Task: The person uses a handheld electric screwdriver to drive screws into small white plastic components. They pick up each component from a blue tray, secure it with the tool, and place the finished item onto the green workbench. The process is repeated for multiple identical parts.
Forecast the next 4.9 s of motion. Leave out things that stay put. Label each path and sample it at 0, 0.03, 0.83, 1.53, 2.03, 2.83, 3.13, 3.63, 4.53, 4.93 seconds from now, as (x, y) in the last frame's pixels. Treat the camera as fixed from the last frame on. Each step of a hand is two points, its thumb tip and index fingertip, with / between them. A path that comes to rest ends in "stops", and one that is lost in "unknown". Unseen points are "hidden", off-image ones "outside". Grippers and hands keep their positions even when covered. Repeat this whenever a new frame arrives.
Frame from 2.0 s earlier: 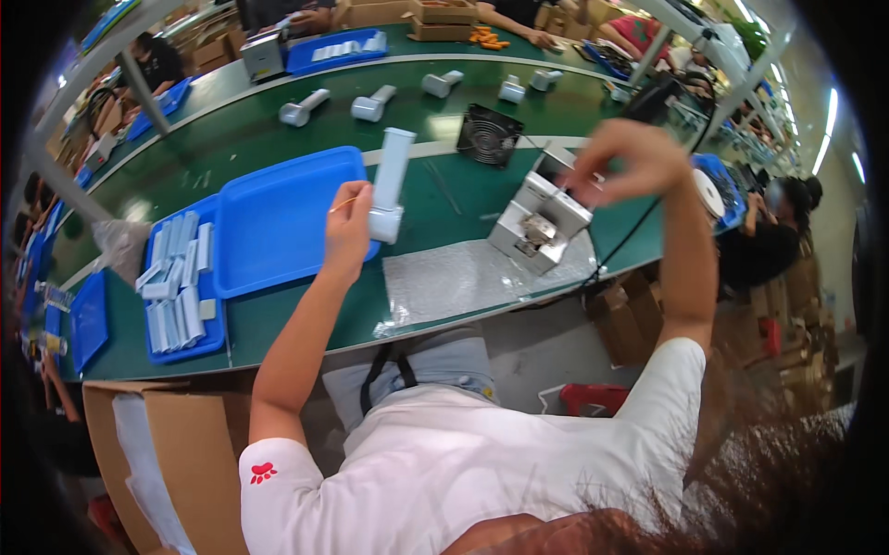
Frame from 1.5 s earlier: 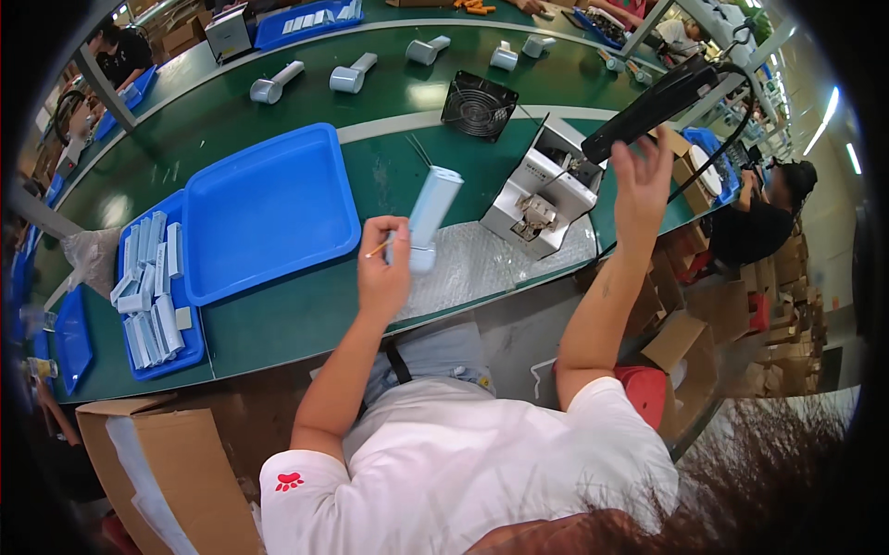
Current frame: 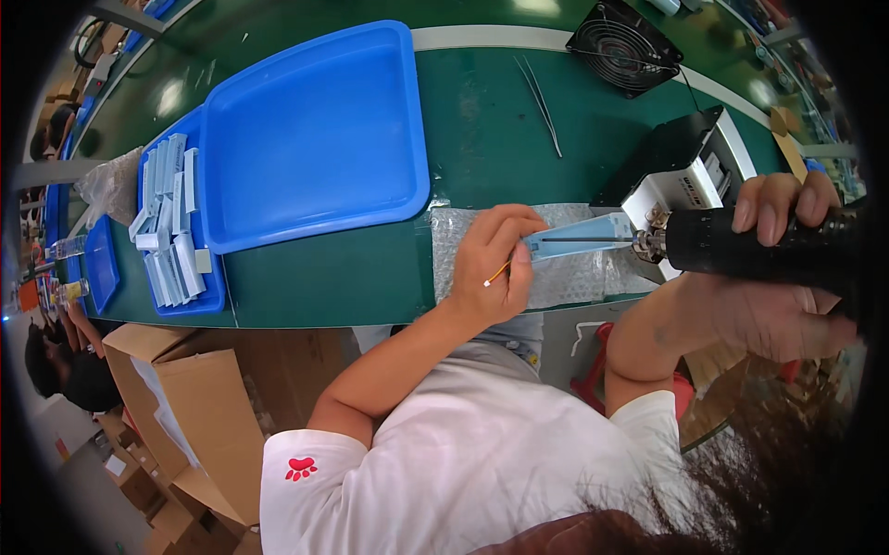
black electric screwdriver: (757, 246) (755, 243) (742, 249) (825, 279) (783, 327) (753, 286) (747, 300) (821, 289) (758, 283) (757, 280)
pale blue-white plastic housing: (569, 240) (570, 240) (573, 252) (562, 236) (569, 252) (582, 263) (579, 262) (564, 245) (580, 261) (577, 259)
right hand: (844, 372)/(853, 226) (845, 368)/(850, 220) (836, 357)/(831, 235) unknown

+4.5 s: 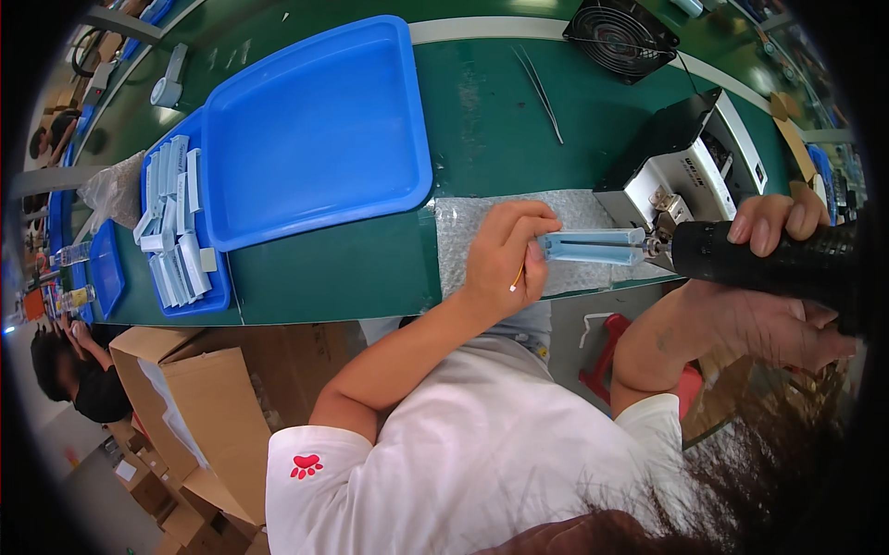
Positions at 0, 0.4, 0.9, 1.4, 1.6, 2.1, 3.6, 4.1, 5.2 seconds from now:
black electric screwdriver: (764, 258) (762, 255) (765, 279) (828, 297) (810, 234) hidden (793, 339) (764, 259) (828, 234)
pale blue-white plastic housing: (585, 247) (582, 245) (587, 251) (520, 147) outside outside stops
pale blue-white plastic housing: (169, 80) (169, 80) (169, 80) (169, 80) (169, 80) (169, 80) (576, 219) (579, 249) (579, 242)
left hand: (533, 244)/(551, 227) (529, 239)/(549, 224) (536, 243)/(553, 230) (454, 147)/(471, 145) outside/(342, 0) (208, 34)/(184, 30) (530, 224)/(545, 211) (540, 245)/(553, 231) (543, 238)/(556, 223)
right hand: (841, 369)/(821, 214) (837, 370)/(827, 217) (814, 390)/(793, 241) unknown

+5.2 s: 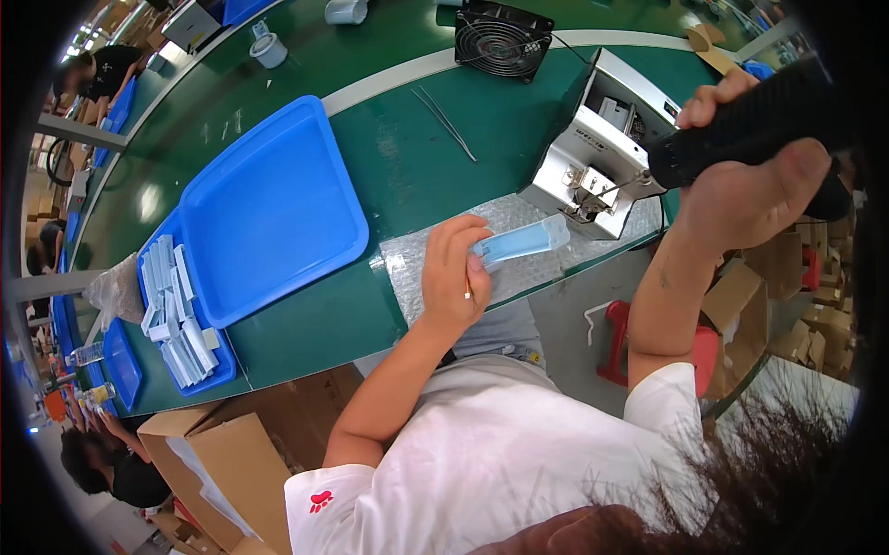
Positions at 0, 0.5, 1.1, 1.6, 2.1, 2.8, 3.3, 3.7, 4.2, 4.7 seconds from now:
black electric screwdriver: (743, 128) (707, 222) (673, 211) (686, 222) (755, 158) (689, 201) (661, 193) (676, 216) (769, 172) (765, 175)
pale blue-white plastic housing: (517, 244) (520, 244) (525, 244) (519, 245) (508, 243) (521, 241) (525, 243) (526, 244) (341, 77) (275, 53)
left hand: (474, 251)/(484, 234) (475, 251)/(484, 235) (473, 253)/(482, 234) (474, 255)/(484, 236) (471, 252)/(482, 234) (471, 252)/(481, 233) (473, 252)/(483, 233) (475, 255)/(484, 235) (300, 101)/(304, 100) (176, 132)/(144, 131)
right hand: (818, 165)/(749, 78) (825, 293)/(775, 128) (796, 293)/(735, 153) (790, 322)/(770, 131) (838, 202)/(755, 91) (827, 296)/(725, 116) (798, 286)/(692, 124) (782, 314)/(682, 162) (836, 229)/(792, 98) (825, 152)/(757, 102)

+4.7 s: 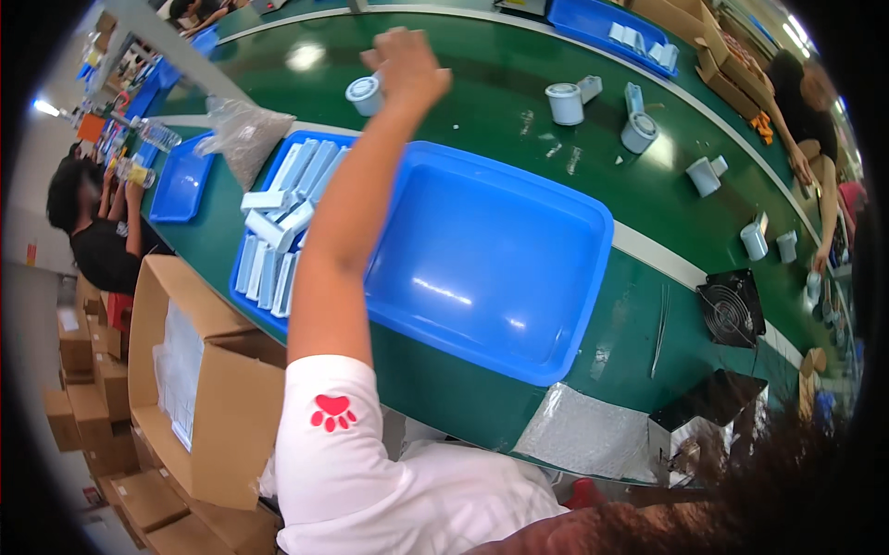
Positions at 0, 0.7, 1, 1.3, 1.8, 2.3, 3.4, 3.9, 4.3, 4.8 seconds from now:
black electric screwdriver: (761, 518) (758, 517) (758, 517) (775, 493) (721, 531) (728, 508) (777, 509) (723, 537) (720, 512) (711, 519)
pale blue-white plastic housing: (367, 92) (477, 105) (592, 325) (618, 412) (635, 454) (632, 458) (631, 433) (630, 447) (631, 454) (625, 459)
left hand: (442, 70)/(416, 34) (454, 116)/(449, 108) (572, 329)/(574, 332) (600, 412)/(607, 402) (611, 445)/(624, 440) (611, 448)/(622, 444) (610, 430)/(620, 421) (606, 437)/(621, 433) stops

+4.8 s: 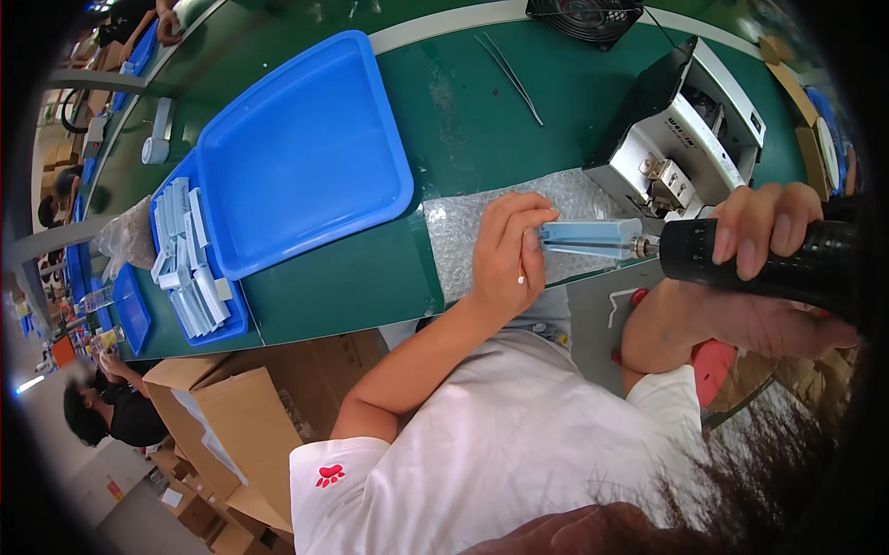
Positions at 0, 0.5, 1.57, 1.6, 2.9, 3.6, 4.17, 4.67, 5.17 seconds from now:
black electric screwdriver: (757, 257) (837, 264) (765, 239) (764, 238) (760, 164) (780, 215) (802, 251) hidden hidden
pale blue-white plastic housing: (583, 239) (566, 212) (587, 231) (587, 231) (301, 18) (274, 0) outside stops
pale blue-white plastic housing: (157, 135) (157, 135) (157, 135) (157, 135) (157, 135) (157, 135) (157, 135) (157, 135) (172, 99)
left hand: (529, 225)/(552, 214) (526, 217)/(540, 202) (535, 223)/(551, 210) (534, 223)/(551, 209) (256, 0)/(269, 4) (226, 21)/(230, 22) (439, 207)/(454, 195) (408, 196)/(423, 183) (188, 104)/(166, 107)

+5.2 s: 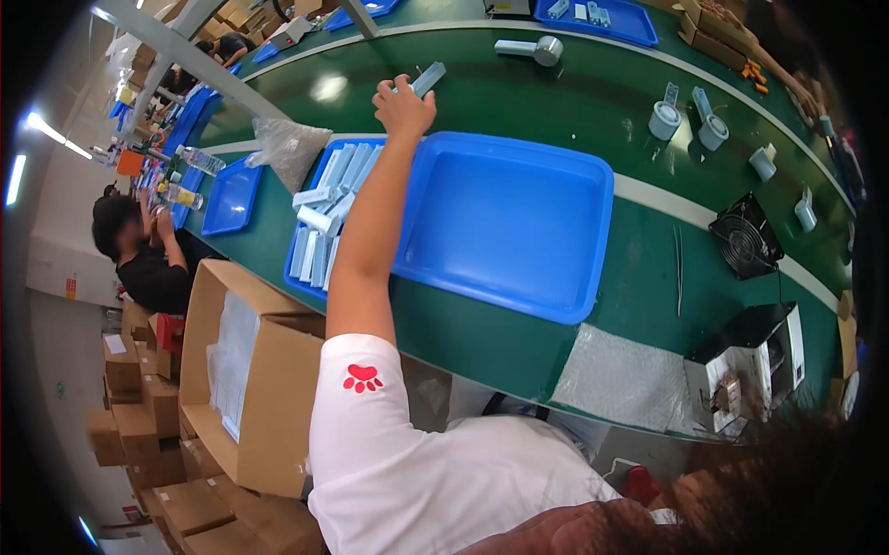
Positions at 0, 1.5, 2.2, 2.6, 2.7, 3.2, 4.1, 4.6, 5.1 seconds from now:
black electric screwdriver: hidden (775, 455) (771, 427) (765, 438) (776, 428) (816, 406) (769, 442) (759, 448) (811, 445)
pale blue-white plastic housing: (420, 83) (681, 396) (677, 395) (680, 398) (682, 395) (679, 389) (679, 401) (677, 405) (680, 392)
left hand: (425, 98)/(405, 82) (650, 373)/(659, 377) (650, 376)/(661, 379) (651, 377)/(661, 378) (650, 375)/(660, 375) (647, 370)/(656, 371) (650, 376)/(660, 381) (650, 378)/(659, 382) (648, 371)/(657, 373)

